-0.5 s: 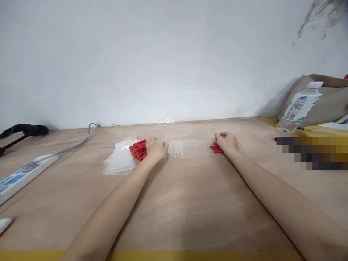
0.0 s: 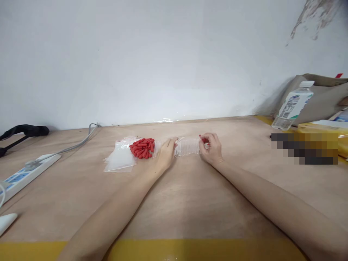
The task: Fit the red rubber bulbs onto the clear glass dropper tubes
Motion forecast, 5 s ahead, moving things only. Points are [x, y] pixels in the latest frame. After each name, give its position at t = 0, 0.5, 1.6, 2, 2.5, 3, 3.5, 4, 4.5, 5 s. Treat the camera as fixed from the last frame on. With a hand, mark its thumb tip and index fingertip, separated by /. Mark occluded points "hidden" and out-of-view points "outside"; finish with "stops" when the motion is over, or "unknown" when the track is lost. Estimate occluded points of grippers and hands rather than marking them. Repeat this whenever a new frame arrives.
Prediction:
red rubber bulb: [202, 138] [195, 149] [193, 155] [193, 157] [193, 159] [194, 157] [194, 156] [194, 157] [192, 161] [195, 156]
clear glass dropper tube: [178, 141] [181, 153] [182, 156] [181, 157] [182, 159] [183, 156] [183, 157] [183, 158] [183, 161] [183, 157]
left hand: [176, 145]/[178, 141] [176, 158]/[182, 154] [177, 158]/[185, 155] [178, 159]/[187, 156] [176, 160]/[186, 158] [175, 159]/[185, 155] [177, 159]/[183, 157] [177, 160]/[184, 158] [177, 161]/[185, 161] [178, 160]/[184, 157]
right hand: [202, 141]/[201, 140] [195, 151]/[192, 150] [191, 158]/[188, 157] [192, 158]/[188, 159] [191, 161]/[187, 160] [193, 159]/[190, 159] [192, 159]/[190, 158] [193, 159]/[189, 159] [192, 164]/[188, 162] [193, 159]/[190, 157]

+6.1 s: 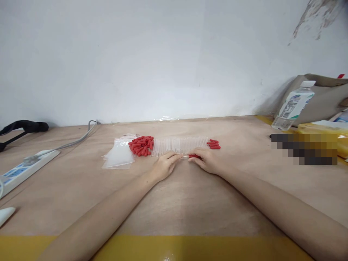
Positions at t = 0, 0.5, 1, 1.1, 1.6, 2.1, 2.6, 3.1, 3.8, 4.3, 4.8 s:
red rubber bulb: [193, 156] [194, 156] [193, 157] [193, 156] [197, 146] [222, 130] [217, 137] stops
clear glass dropper tube: [182, 157] [182, 157] [182, 158] [182, 158] [186, 154] [223, 142] stops
red rubber bulb: hidden hidden hidden hidden hidden hidden hidden [211, 143] [198, 146] [196, 149] [192, 153]
clear glass dropper tube: hidden hidden hidden hidden hidden hidden hidden hidden hidden [176, 148] [181, 154]
left hand: [178, 160]/[185, 156] [178, 159]/[180, 159] [179, 159]/[181, 162] [179, 159]/[181, 162] [181, 157]/[184, 153] [179, 159]/[182, 158] [179, 160]/[182, 160] [174, 152]/[172, 151] [174, 141]/[169, 142] [175, 148]/[176, 148] [178, 157]/[181, 155]
right hand: [191, 159]/[187, 157] [191, 159]/[189, 158] [189, 160]/[187, 159] [189, 160]/[187, 159] [192, 148]/[190, 141] [219, 131]/[220, 131] [218, 133]/[219, 134] [208, 143]/[208, 143] [195, 148]/[194, 147] [195, 150]/[191, 149] [193, 156]/[188, 155]

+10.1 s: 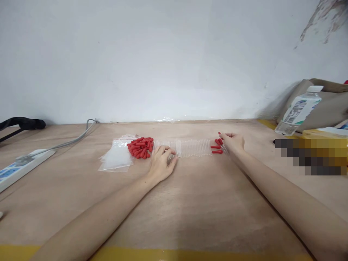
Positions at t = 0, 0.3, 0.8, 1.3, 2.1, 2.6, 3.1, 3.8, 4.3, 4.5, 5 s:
red rubber bulb: hidden [210, 139] [203, 155] [201, 159] [195, 158] [196, 161] [197, 164] [196, 165] [197, 160] [197, 160] [197, 164]
clear glass dropper tube: hidden hidden hidden hidden [181, 157] [184, 161] [185, 165] [185, 166] [185, 161] [185, 162] [186, 164]
left hand: [175, 157]/[176, 155] [171, 150]/[172, 147] [178, 143]/[173, 145] [180, 142]/[172, 143] [175, 160]/[181, 157] [179, 165]/[185, 161] [180, 167]/[187, 164] [181, 167]/[186, 166] [184, 164]/[188, 162] [182, 164]/[187, 161] [183, 166]/[186, 166]
right hand: [220, 135]/[222, 137] [210, 141]/[210, 139] [204, 159]/[201, 157] [201, 160]/[198, 159] [196, 161]/[192, 160] [195, 163]/[192, 163] [198, 165]/[193, 166] [196, 166]/[193, 167] [196, 161]/[193, 162] [198, 161]/[193, 161] [196, 164]/[192, 165]

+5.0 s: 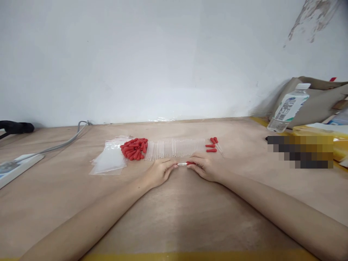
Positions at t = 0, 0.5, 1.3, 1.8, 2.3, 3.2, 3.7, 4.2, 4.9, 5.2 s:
red rubber bulb: [191, 164] [189, 163] [189, 161] [189, 161] [192, 154] [215, 137] hidden hidden [213, 137] [213, 137]
clear glass dropper tube: [179, 165] [177, 165] [177, 164] [178, 164] [181, 160] [219, 146] hidden hidden [218, 145] [218, 145]
red rubber bulb: [210, 146] [210, 146] [210, 146] [210, 146] [210, 146] [210, 146] [209, 146] [209, 135] [194, 151] [192, 153]
left hand: [176, 166]/[180, 166] [177, 166]/[181, 165] [176, 165]/[179, 165] [177, 165]/[180, 165] [176, 165]/[178, 152] [176, 162]/[177, 149] [171, 158]/[170, 153] [176, 144]/[169, 145] stops
right hand: [189, 165]/[185, 165] [187, 165]/[182, 165] [189, 166]/[186, 161] [188, 164]/[184, 163] [190, 157]/[186, 151] [216, 135]/[218, 136] [209, 144]/[210, 144] [210, 135]/[212, 137] [193, 152]/[189, 148] [192, 155]/[187, 152]

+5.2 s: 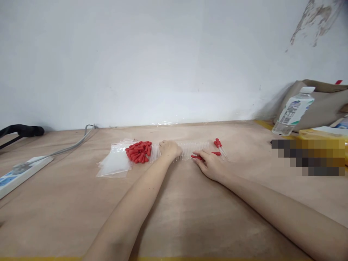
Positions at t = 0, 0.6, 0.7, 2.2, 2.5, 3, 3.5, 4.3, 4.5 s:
red rubber bulb: [196, 157] [195, 157] [195, 156] [195, 163] [196, 163] [193, 165] [208, 133] [221, 143] [221, 144]
clear glass dropper tube: hidden [181, 158] [181, 158] [184, 165] [184, 165] [182, 167] [210, 147] [226, 151] [226, 151]
left hand: [178, 148]/[171, 147] [175, 161]/[179, 160] [175, 161]/[179, 161] [180, 169]/[186, 164] [179, 167]/[185, 163] [180, 169]/[186, 165] [177, 162]/[179, 151] [179, 164]/[181, 157] [179, 164]/[180, 157]
right hand: [196, 158]/[191, 155] [195, 160]/[191, 159] [195, 160]/[190, 159] [195, 166]/[191, 165] [197, 164]/[191, 163] [193, 167]/[188, 166] [207, 137]/[207, 133] [222, 141]/[223, 142] [221, 139]/[221, 140]

